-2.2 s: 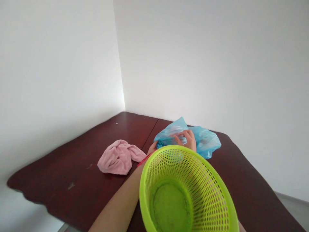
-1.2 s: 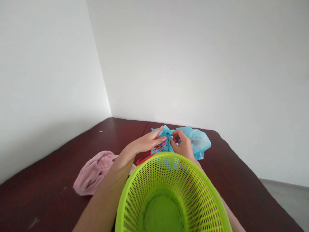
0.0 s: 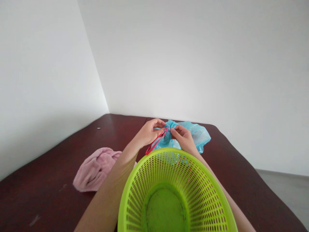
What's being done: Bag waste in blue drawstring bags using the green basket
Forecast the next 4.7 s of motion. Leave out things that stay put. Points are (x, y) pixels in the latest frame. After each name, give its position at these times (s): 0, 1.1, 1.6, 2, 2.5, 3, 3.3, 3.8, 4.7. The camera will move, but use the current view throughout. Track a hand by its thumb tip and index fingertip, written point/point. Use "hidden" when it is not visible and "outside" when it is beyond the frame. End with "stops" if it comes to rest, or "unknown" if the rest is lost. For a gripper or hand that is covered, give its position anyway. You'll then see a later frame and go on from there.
blue drawstring bag: (167, 138) (168, 137) (167, 138) (167, 138) (169, 136) (174, 136) (174, 134) (176, 134) (171, 132)
left hand: (167, 129)/(165, 127) (159, 130)/(163, 130) (168, 130)/(164, 128) (168, 130)/(165, 130) (154, 115)/(150, 114) (153, 117)/(149, 118) (144, 112)/(144, 113) (153, 117)/(150, 118) (160, 127)/(150, 112)
right hand: (170, 128)/(173, 134) (175, 125)/(176, 127) (167, 134)/(169, 130) (168, 132)/(171, 127) (194, 123)/(201, 123) (209, 123)/(215, 122) (209, 120)/(215, 125) (206, 118)/(213, 123) (193, 120)/(190, 117)

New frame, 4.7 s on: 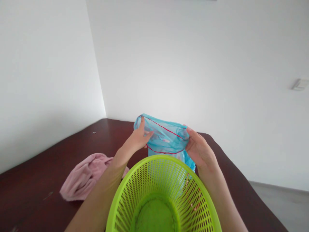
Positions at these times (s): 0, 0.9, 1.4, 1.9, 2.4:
blue drawstring bag: (166, 139) (154, 138) (163, 139) (166, 136) (164, 140)
left hand: (155, 134)/(146, 119) (135, 116)/(129, 115) (151, 130)/(150, 128) (159, 137)/(145, 112) (146, 125)/(147, 128)
right hand: (186, 129)/(183, 126) (178, 139)/(179, 132) (196, 128)/(203, 129) (205, 126)/(207, 124) (201, 128)/(204, 128)

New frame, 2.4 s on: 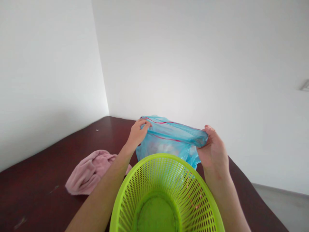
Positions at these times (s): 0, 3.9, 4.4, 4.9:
blue drawstring bag: (167, 139) (234, 192) outside outside
right hand: (205, 128)/(208, 128) (259, 193)/(259, 180) outside/(233, 210) (232, 210)/(230, 195)

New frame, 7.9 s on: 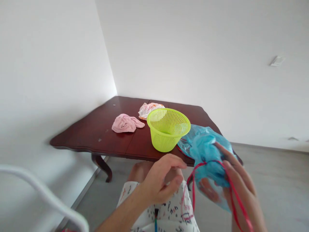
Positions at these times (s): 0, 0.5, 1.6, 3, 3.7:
blue drawstring bag: (189, 140) (155, 172) (174, 194) (162, 205) (170, 201)
left hand: (181, 178)/(185, 169) (186, 187)/(187, 182) (180, 191)/(175, 181) (169, 177)/(157, 191) (156, 179)/(161, 165)

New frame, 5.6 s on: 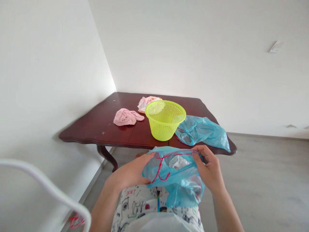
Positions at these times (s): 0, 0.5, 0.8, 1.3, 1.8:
blue drawstring bag: (176, 175) (175, 175) (175, 177) (168, 169) (175, 174)
right hand: (193, 151)/(192, 151) (194, 159)/(200, 164) (198, 151)/(206, 161) (189, 160)/(199, 173) (192, 161)/(201, 168)

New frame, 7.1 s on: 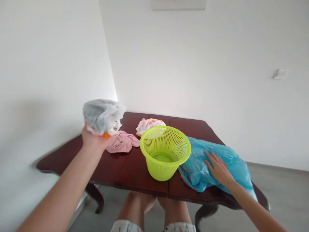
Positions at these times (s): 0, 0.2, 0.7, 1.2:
crumpled white and orange plastic bag: (104, 117) (142, 99) (172, 123) (193, 129)
left hand: (105, 113)/(116, 114) (138, 96)/(139, 97) (170, 123)/(168, 122) (144, 131)/(144, 133)
right hand: (207, 161)/(205, 153) (204, 165)/(201, 158) stops

